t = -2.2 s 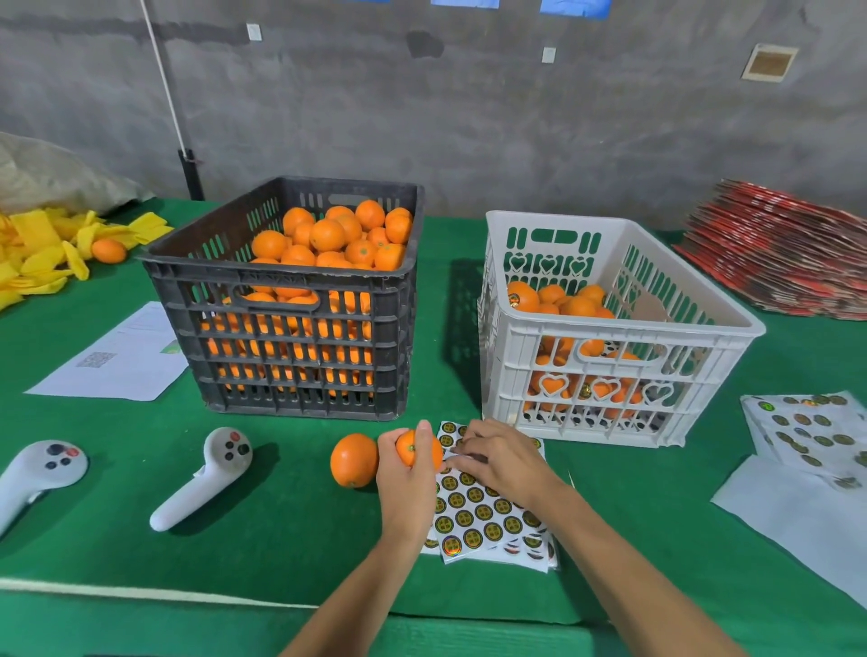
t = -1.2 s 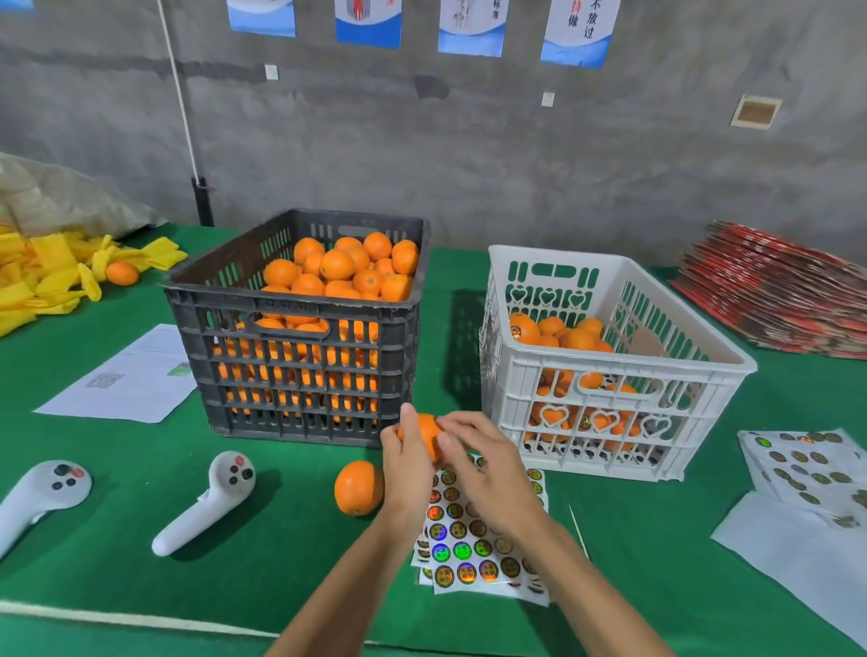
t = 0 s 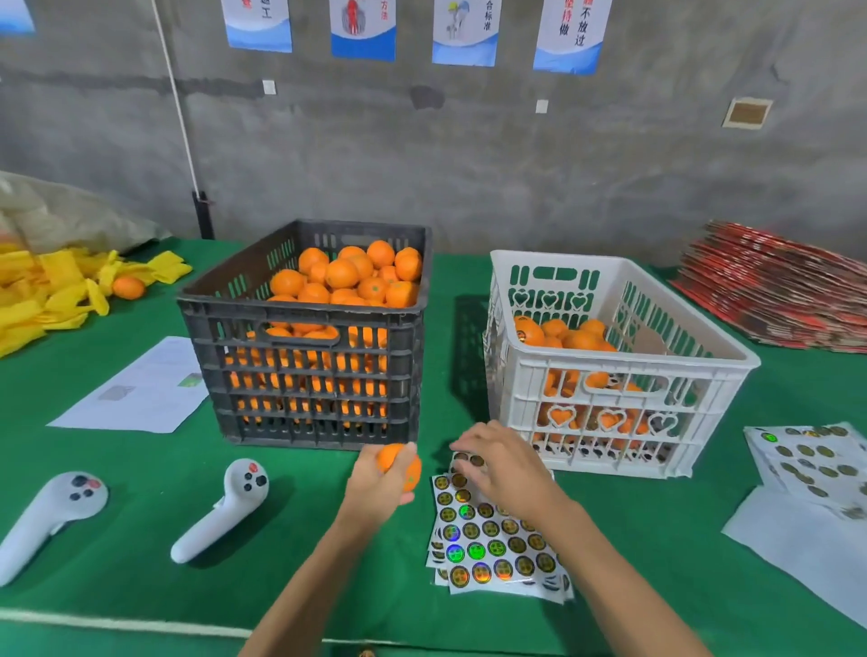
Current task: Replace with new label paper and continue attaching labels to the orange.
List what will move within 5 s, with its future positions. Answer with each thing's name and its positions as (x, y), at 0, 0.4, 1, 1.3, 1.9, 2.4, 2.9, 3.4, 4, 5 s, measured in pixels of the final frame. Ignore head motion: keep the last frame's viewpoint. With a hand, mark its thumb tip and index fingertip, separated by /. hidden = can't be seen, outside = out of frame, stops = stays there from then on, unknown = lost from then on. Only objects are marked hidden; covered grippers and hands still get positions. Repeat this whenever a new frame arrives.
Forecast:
orange: (398, 466) (413, 472) (422, 477) (421, 480) (459, 393) (569, 323) hidden hidden hidden hidden
orange: hidden hidden hidden hidden hidden hidden hidden hidden (374, 257) (414, 464)
sheet of round holographic labels: (493, 530) (492, 531) (493, 523) (491, 524) (500, 508) (500, 508) (500, 508) (500, 508) (500, 508) (492, 535)
left hand: (413, 443)/(398, 450) (401, 448)/(401, 463) (410, 459)/(410, 460) (411, 462)/(414, 466) (441, 376)/(451, 378) (463, 301)/(452, 280) (312, 269)/(298, 249) (314, 316)/(316, 293) (387, 283)/(370, 229) (406, 456)/(410, 461)
right hand: (455, 458)/(451, 440) (447, 500)/(456, 473) (466, 475)/(459, 484) (473, 448)/(469, 458) (453, 426)/(474, 373) (567, 338)/(574, 313) (442, 293)/(440, 272) (431, 285)/(431, 267) (450, 311)/(450, 287) (438, 477)/(454, 469)

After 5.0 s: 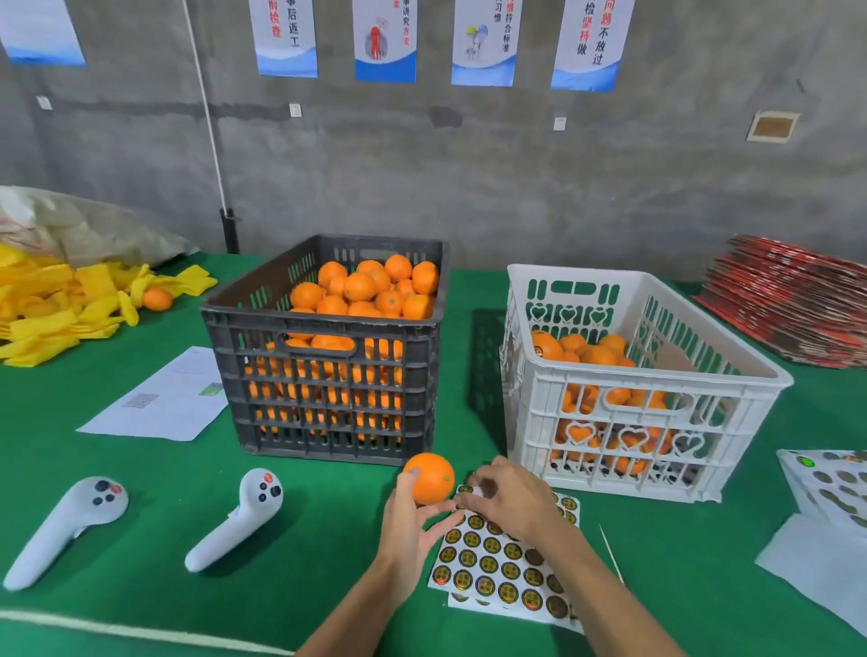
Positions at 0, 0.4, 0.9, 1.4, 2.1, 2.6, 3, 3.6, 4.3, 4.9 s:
orange: (428, 478) (426, 479) (423, 479) (440, 488) (451, 495) stops
left hand: (421, 470)/(424, 475) (417, 473)/(425, 476) (411, 474)/(421, 475) (432, 480)/(418, 472) (442, 481)/(422, 473) stops
right hand: (453, 493)/(469, 485) (457, 477)/(474, 488) (454, 489)/(468, 490) (469, 500)/(468, 468) (483, 493)/(475, 482) (484, 491)/(475, 478) (475, 483)/(474, 480) (485, 496)/(476, 486) (491, 501)/(480, 484) (485, 497)/(474, 483)

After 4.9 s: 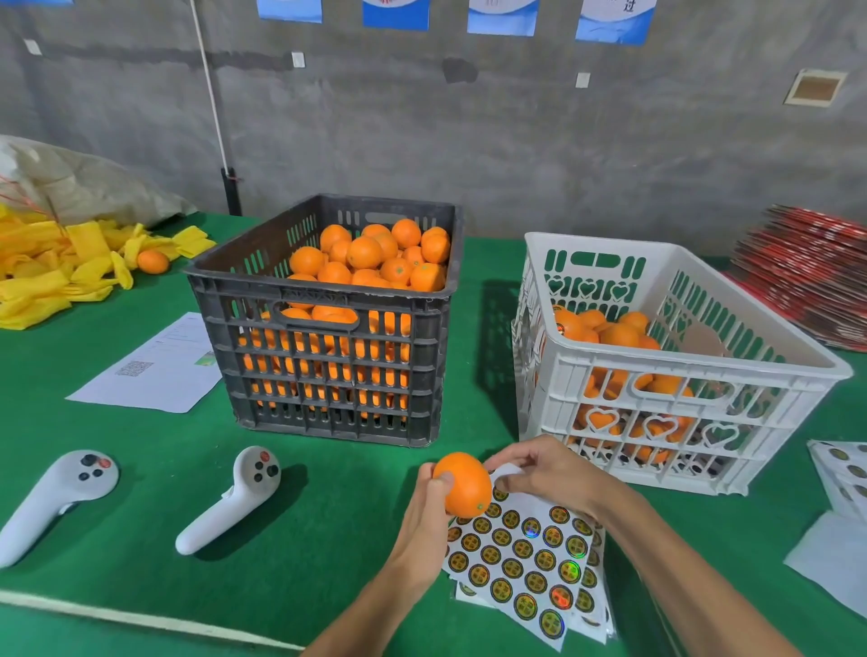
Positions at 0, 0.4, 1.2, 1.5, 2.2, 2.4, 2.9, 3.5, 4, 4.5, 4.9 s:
orange: (462, 485) (464, 487) (467, 489) (468, 490) (472, 495) (472, 496) (441, 466) (583, 290) hidden hidden hidden
left hand: (451, 470)/(434, 452) (450, 471)/(427, 453) (455, 473)/(454, 452) (455, 474)/(449, 451) (458, 479)/(468, 480) (457, 481)/(468, 481) (430, 454)/(447, 463) (525, 318)/(501, 287) (422, 245)/(408, 223) (399, 306)/(398, 274) (393, 288)/(401, 269)
right hand: (495, 484)/(484, 469) (494, 481)/(487, 472) (486, 464)/(490, 476) (486, 471)/(488, 476) (486, 459)/(488, 469) (492, 445)/(499, 469) (468, 450)/(454, 449) (566, 317)/(602, 267) (559, 275)/(582, 233) (462, 264)/(470, 242) (468, 273)/(472, 252)

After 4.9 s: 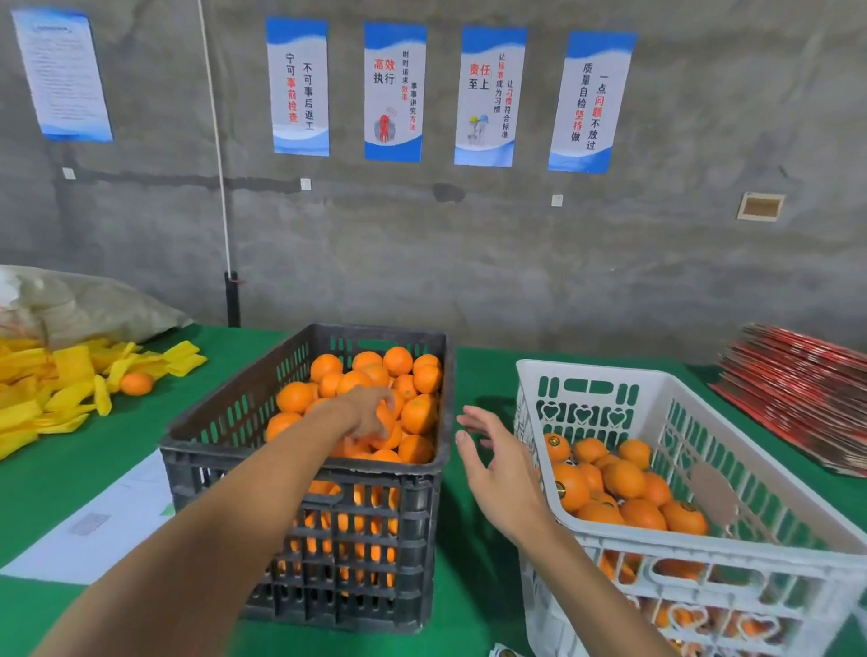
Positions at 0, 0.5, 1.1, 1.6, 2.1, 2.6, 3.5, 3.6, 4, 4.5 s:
orange: (381, 419) (416, 473) outside outside outside outside (481, 592) (519, 546) (628, 488) hidden
left hand: (382, 434)/(391, 411) (433, 496)/(426, 444) outside/(426, 648) outside outside outside (493, 603)/(472, 559) (529, 558)/(507, 516) (587, 456)/(579, 433) (347, 407)/(334, 390)
right hand: (460, 434)/(464, 407) (449, 498)/(451, 455) outside outside outside outside (494, 610)/(502, 547) (535, 567)/(540, 511) (639, 481)/(634, 455) (494, 446)/(479, 431)

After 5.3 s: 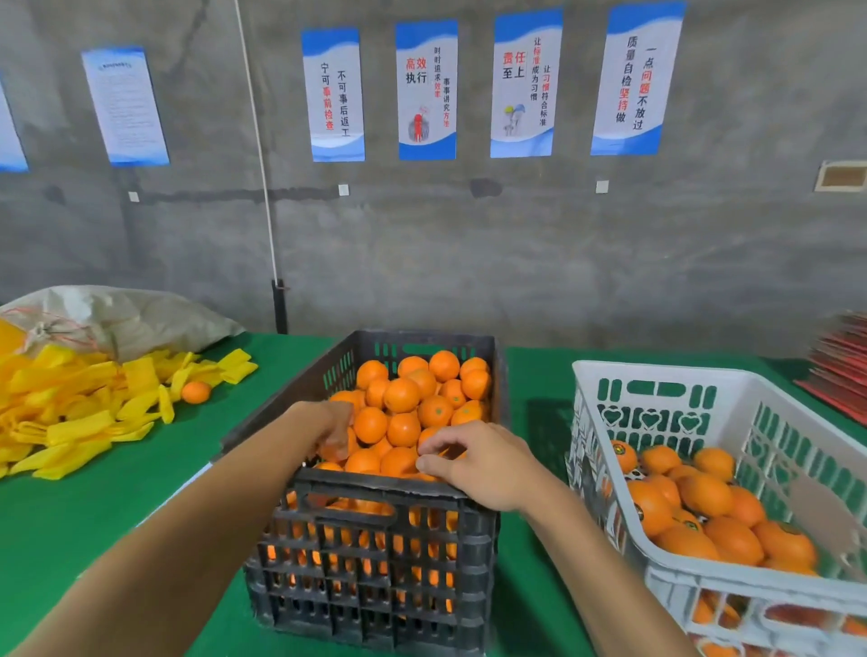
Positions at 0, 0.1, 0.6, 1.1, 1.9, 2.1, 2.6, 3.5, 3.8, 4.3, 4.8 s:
orange: hidden (341, 444) (354, 428) (480, 530) outside outside outside outside (529, 641) (695, 491) hidden
left hand: (337, 456)/(346, 426) (330, 457)/(345, 425) (361, 445)/(356, 406) (506, 567)/(465, 486) outside outside outside outside (535, 639)/(520, 613) (645, 492)/(630, 459) (434, 431)/(428, 425)
right hand: (414, 455)/(418, 450) (415, 457)/(419, 452) (454, 450)/(444, 441) (533, 531)/(523, 510) outside outside outside outside outside/(560, 613) (680, 519)/(719, 474) (645, 472)/(659, 419)

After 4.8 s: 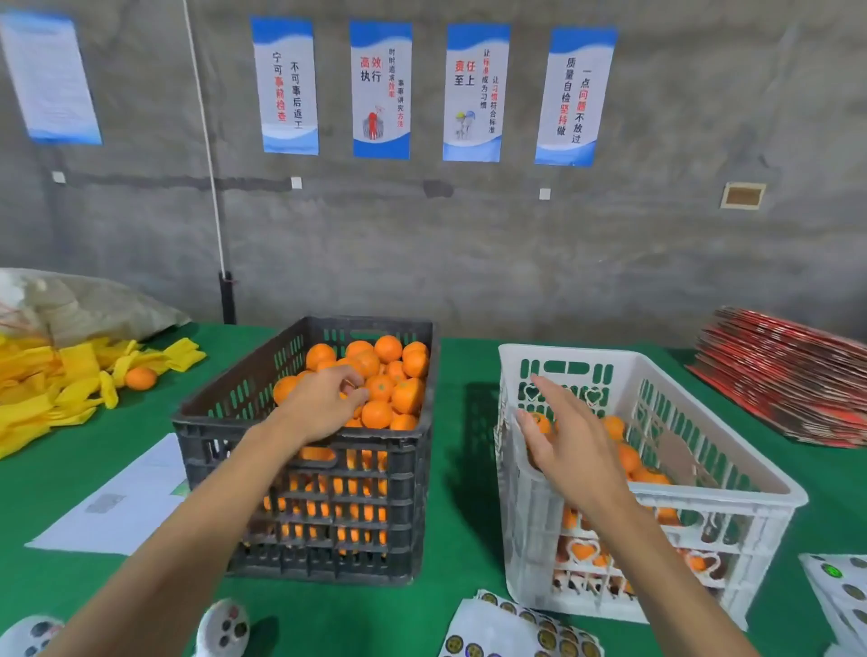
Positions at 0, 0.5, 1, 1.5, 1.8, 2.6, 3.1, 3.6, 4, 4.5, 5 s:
orange: hidden hidden (348, 384) (429, 482) (423, 578) (419, 580) (438, 573) (450, 556) (523, 457) hidden hidden
sheet of round holographic labels: (494, 637) (494, 637) (494, 637) (494, 637) outside outside (480, 629) (498, 608) (498, 608) (498, 608) hidden
left hand: (368, 391)/(363, 387) (344, 457)/(327, 452) (357, 402)/(355, 365) (436, 514)/(428, 460) (444, 605)/(428, 554) (436, 607)/(417, 553) (450, 592)/(433, 549) (465, 569)/(444, 541) (518, 472)/(502, 438) (413, 368)/(408, 345) (330, 462)/(303, 459)
right hand: (523, 410)/(537, 373) (448, 419)/(459, 381) (436, 457)/(440, 424) (453, 556)/(448, 553) outside/(448, 631) (443, 634)/(450, 633) (473, 594)/(473, 607) (477, 568)/(468, 553) (506, 484)/(538, 436) (550, 403)/(556, 381) (467, 437)/(470, 423)

